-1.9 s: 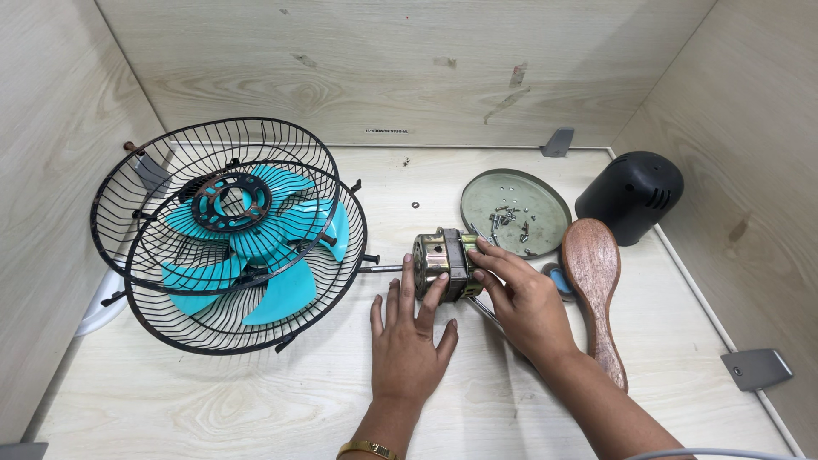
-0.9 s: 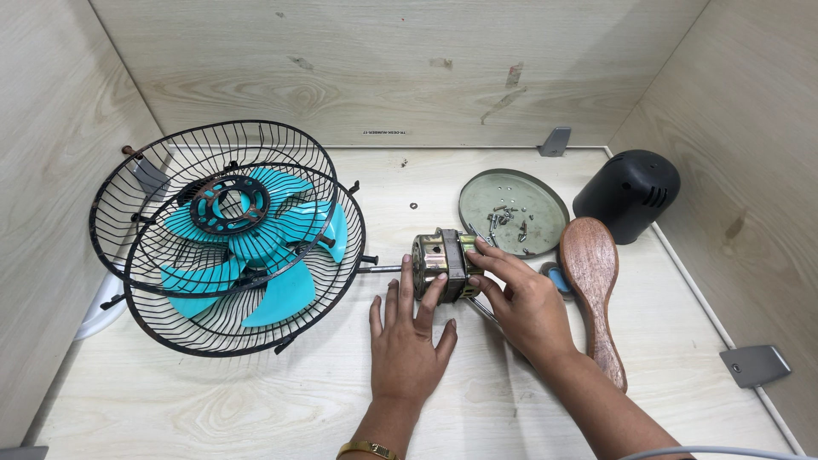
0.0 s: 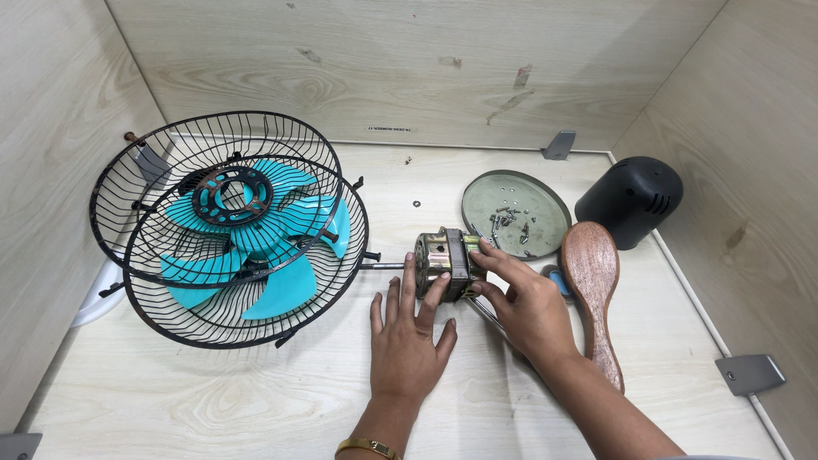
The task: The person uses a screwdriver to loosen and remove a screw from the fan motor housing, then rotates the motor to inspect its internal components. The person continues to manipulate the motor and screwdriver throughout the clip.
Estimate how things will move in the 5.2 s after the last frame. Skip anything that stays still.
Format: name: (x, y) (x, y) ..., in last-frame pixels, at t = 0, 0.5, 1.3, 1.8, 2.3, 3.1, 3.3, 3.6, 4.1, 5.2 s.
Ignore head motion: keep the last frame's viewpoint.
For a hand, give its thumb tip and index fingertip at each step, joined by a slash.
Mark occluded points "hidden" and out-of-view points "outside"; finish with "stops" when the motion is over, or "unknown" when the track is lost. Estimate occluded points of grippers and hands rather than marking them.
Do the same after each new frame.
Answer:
right hand: (472, 292)/(470, 261) (474, 283)/(471, 258) (479, 293)/(476, 262) (476, 288)/(476, 267) (478, 291)/(475, 266) (477, 268)/(471, 250) (485, 283)/(468, 239) (472, 291)/(464, 243) (476, 281)/(471, 252) (475, 288)/(469, 242)

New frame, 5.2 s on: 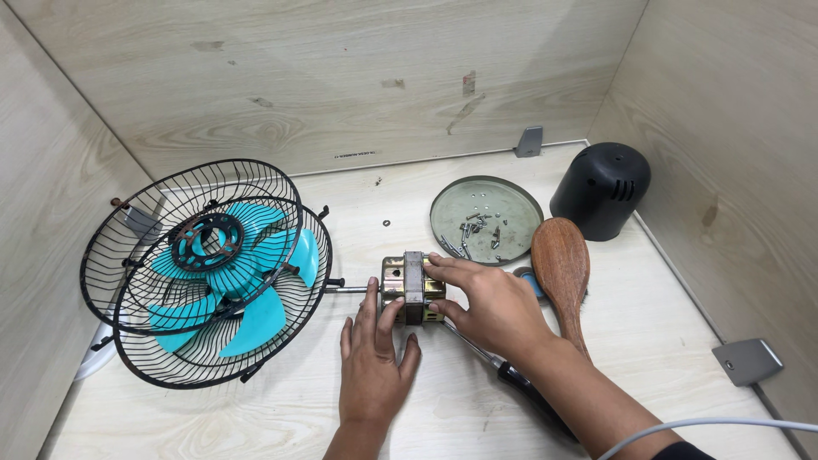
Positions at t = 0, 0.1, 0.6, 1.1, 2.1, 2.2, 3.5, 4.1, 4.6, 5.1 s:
metal fan motor with shaft: (410, 287) (409, 289) (412, 288) (412, 289) (410, 289) (411, 289) (420, 291) (415, 288) (393, 281) (392, 287)
black-handled screwdriver: (509, 372) (509, 372) (509, 372) (509, 372) (509, 372) (509, 372) (509, 372) (509, 372) (511, 363) (496, 302)
left hand: (412, 340)/(398, 300) (412, 338)/(398, 298) (414, 339)/(401, 298) (414, 340)/(401, 298) (412, 339)/(398, 297) (412, 339)/(398, 297) (403, 326)/(451, 296) (425, 340)/(441, 261) (436, 298)/(397, 242) (414, 317)/(407, 261)
right hand: (433, 310)/(424, 265) (431, 310)/(425, 272) (436, 309)/(427, 270) (439, 312)/(429, 276) (438, 312)/(428, 272) (435, 308)/(426, 272) (475, 292)/(478, 270) (524, 357)/(526, 336) (494, 360)/(504, 345) (490, 282)/(488, 282)

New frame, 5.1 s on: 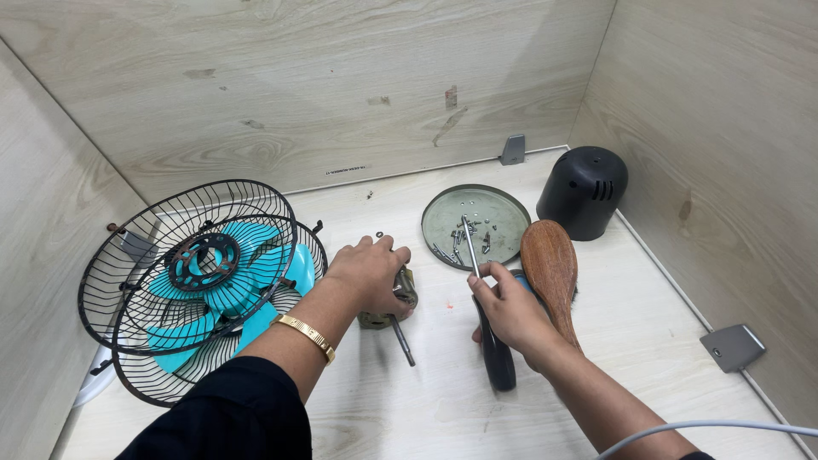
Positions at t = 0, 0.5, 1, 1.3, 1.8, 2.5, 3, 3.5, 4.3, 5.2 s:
black-handled screwdriver: (487, 304) (472, 300) (460, 313) (450, 325) (445, 322) (447, 316) (449, 315) (444, 315) (447, 316) (443, 322)
left hand: (406, 320)/(399, 268) (399, 296)/(368, 242) (399, 299)/(376, 246) (398, 304)/(381, 242) stops
right hand: (476, 282)/(477, 284) (475, 280)/(468, 283) (455, 305)/(447, 291) (437, 325)/(439, 309) (426, 328)/(433, 306) (435, 302)/(435, 302) (441, 304)/(444, 321) (428, 311)/(445, 326) (429, 298)/(433, 323) (433, 308)/(430, 334)

